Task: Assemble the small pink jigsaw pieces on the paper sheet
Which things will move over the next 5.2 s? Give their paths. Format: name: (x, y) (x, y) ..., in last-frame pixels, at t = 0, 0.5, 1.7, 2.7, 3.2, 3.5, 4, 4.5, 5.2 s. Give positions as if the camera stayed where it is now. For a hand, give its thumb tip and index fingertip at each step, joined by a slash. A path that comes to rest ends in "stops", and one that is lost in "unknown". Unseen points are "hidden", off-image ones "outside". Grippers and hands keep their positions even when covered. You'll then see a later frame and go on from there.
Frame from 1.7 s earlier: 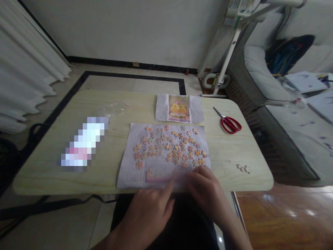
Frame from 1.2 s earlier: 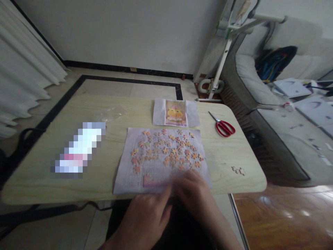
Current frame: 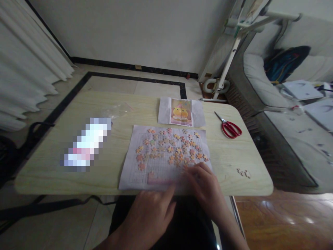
small pink jigsaw piece: hidden hidden hidden hidden hidden (170, 192) (167, 188) (166, 201) (187, 170)
left hand: (171, 202)/(175, 185) (171, 204)/(175, 186) (168, 197)/(174, 184) (159, 188)/(166, 183) (148, 187)/(154, 182) (168, 203)/(173, 205) (162, 192)/(167, 195) (164, 199)/(163, 214) (125, 180)/(139, 172)
right hand: (188, 174)/(185, 178) (186, 176)/(187, 185) (185, 177)/(185, 184) (185, 176)/(184, 183) (187, 177)/(186, 183) (176, 188)/(175, 197) (173, 191)/(172, 199) (169, 205)/(167, 198) (191, 179)/(186, 169)

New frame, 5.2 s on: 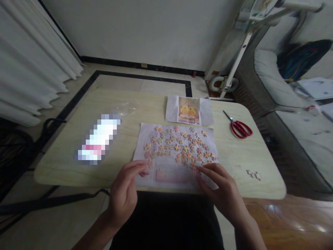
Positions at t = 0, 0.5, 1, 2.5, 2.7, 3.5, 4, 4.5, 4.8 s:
left hand: (135, 176)/(148, 169) (153, 177)/(159, 174) (158, 180)/(161, 173) (155, 181)/(160, 174) stops
right hand: (199, 178)/(194, 168) (194, 179)/(189, 172) (184, 181)/(181, 180) (193, 181)/(189, 180) (191, 182)/(188, 181) (193, 180)/(190, 181) (192, 181)/(190, 182) (192, 179)/(189, 179) (190, 174)/(187, 178)

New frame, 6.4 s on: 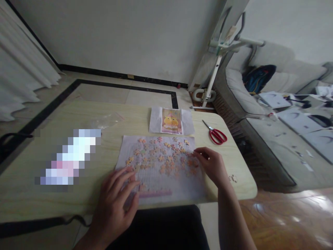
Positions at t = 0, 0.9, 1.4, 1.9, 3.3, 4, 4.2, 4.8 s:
small pink jigsaw piece: (194, 154) (188, 171) (185, 174) hidden hidden hidden hidden hidden
right hand: (195, 154)/(194, 154) (190, 173)/(189, 175) (189, 177)/(183, 177) (183, 188)/(183, 189) (188, 179)/(185, 178) (198, 155)/(196, 155) (198, 155)/(195, 154) (195, 160)/(192, 156)

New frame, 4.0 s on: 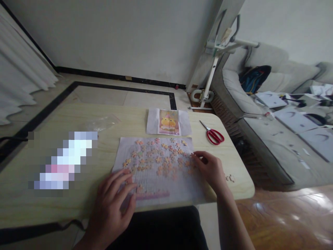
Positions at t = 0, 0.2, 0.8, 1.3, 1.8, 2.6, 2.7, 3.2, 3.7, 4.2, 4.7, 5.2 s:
right hand: (194, 156)/(193, 156) (194, 156)/(192, 154) (192, 160)/(189, 157) (192, 161)/(189, 158) (180, 169)/(178, 164) (179, 172)/(176, 173) (179, 172)/(177, 174) (178, 172)/(177, 174) (178, 172)/(177, 175) (179, 171)/(177, 169) (189, 172)/(187, 166) (179, 191)/(178, 197)

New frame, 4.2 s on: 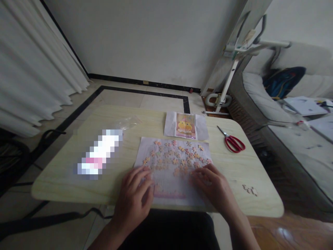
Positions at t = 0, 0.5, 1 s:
left hand: (150, 186)/(154, 184) (150, 187)/(154, 184) (156, 193)/(157, 187)
right hand: (196, 175)/(194, 173) (206, 177)/(204, 171) (196, 195)/(194, 201)

